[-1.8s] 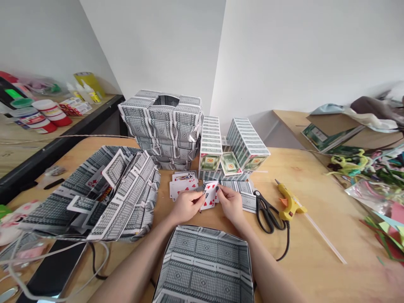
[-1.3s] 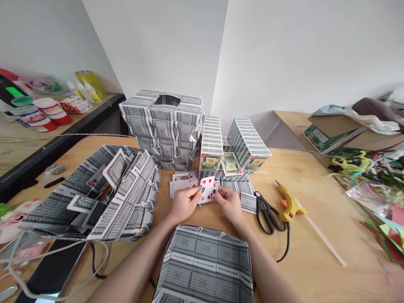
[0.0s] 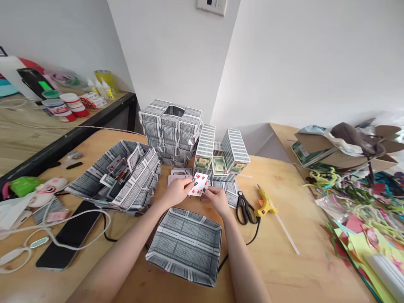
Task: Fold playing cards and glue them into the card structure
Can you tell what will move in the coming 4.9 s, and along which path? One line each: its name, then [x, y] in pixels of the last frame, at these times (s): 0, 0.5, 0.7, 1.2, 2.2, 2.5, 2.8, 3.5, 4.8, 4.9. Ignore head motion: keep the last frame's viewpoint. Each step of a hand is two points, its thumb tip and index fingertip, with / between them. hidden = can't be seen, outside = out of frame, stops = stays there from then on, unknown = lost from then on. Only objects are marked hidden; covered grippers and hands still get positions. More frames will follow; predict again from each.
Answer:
red-heart playing cards being folded together: [199, 184] [194, 192] [195, 193] [196, 193] [197, 196] [196, 193] [196, 192] [193, 186] [196, 188] [196, 189]
left hand: [195, 184]/[189, 193] [192, 193]/[186, 201] [192, 194]/[186, 202] [192, 195]/[184, 204] [194, 194]/[186, 202] [192, 192]/[185, 202] [192, 192]/[185, 203] [189, 187]/[180, 195] [192, 188]/[183, 197] [192, 189]/[183, 198]
right hand: [204, 190]/[201, 194] [201, 198]/[197, 199] [202, 199]/[197, 198] [201, 198]/[200, 200] [200, 198]/[199, 199] [201, 199]/[197, 198] [200, 199]/[198, 199] [201, 195]/[198, 195] [205, 193]/[201, 195] [206, 192]/[204, 196]

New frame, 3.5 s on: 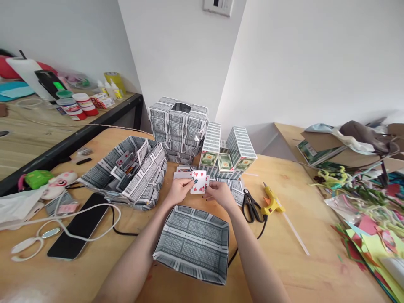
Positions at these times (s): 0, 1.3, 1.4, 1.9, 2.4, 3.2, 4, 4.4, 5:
red-heart playing cards being folded together: [199, 182] [201, 184] [202, 185] [201, 190] [202, 185] [204, 187] [201, 190] stops
left hand: [195, 183]/[186, 191] [197, 184]/[188, 192] [198, 185]/[189, 193] [199, 188]/[192, 200] [198, 185]/[191, 198] [199, 187]/[196, 196] [196, 185]/[200, 184] [198, 185]/[201, 180] [198, 185]/[201, 178]
right hand: [206, 191]/[204, 191] [210, 190]/[207, 191] [211, 188]/[209, 192] stops

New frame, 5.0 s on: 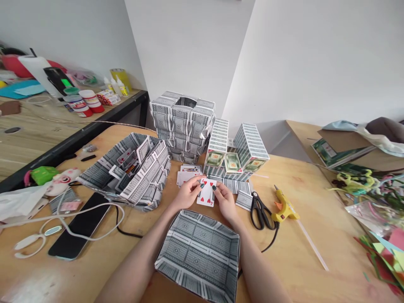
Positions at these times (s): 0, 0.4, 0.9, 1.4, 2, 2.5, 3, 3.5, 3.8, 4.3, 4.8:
red-heart playing cards being folded together: [206, 192] [207, 192] [207, 193] [206, 194] [206, 196] [202, 198] [203, 202] [202, 197] stops
left hand: [203, 187]/[206, 178] [203, 187]/[206, 179] [203, 188]/[206, 180] [203, 187]/[202, 186] [201, 188]/[203, 187] [198, 188]/[203, 189] [200, 192]/[204, 196] [202, 187]/[201, 189] stops
right hand: [215, 188]/[210, 185] [214, 188]/[211, 188] [214, 189]/[211, 189] [214, 187]/[211, 189] [213, 190]/[209, 187] [213, 187]/[207, 189] [209, 192]/[207, 195] [208, 190]/[206, 190] [205, 190]/[204, 194] [208, 194]/[205, 194] [207, 193]/[203, 194]

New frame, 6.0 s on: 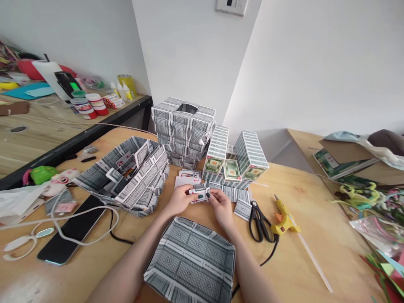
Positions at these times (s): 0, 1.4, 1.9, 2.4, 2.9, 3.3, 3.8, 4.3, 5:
red-heart playing cards being folded together: [200, 195] [203, 194] [203, 197] [203, 198] [202, 200] [203, 203] [200, 206] stops
left hand: [199, 195]/[197, 197] [198, 195]/[197, 198] [198, 194]/[200, 196] [197, 193]/[202, 190] [197, 193]/[203, 190] [197, 194]/[203, 195] [196, 197]/[200, 199] [201, 195]/[201, 195] [201, 195]/[197, 201]
right hand: [209, 195]/[208, 193] [204, 201]/[206, 198] [209, 194]/[207, 200] [211, 194]/[208, 194] [211, 195]/[209, 196] [210, 198]/[209, 197] [206, 195]/[203, 203] [206, 195]/[203, 201] [206, 198]/[206, 205]

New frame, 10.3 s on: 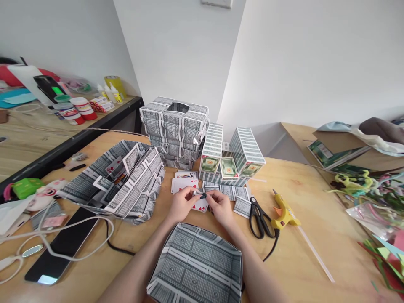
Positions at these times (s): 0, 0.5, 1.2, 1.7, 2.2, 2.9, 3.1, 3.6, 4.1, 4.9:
left hand: [199, 196]/[198, 194] [198, 196]/[200, 192] [198, 197]/[199, 194] [195, 199]/[199, 192] [196, 196]/[198, 193] [196, 195]/[195, 186] [195, 194]/[197, 188] [193, 196]/[204, 189] [195, 199]/[205, 187] [197, 197]/[201, 193]

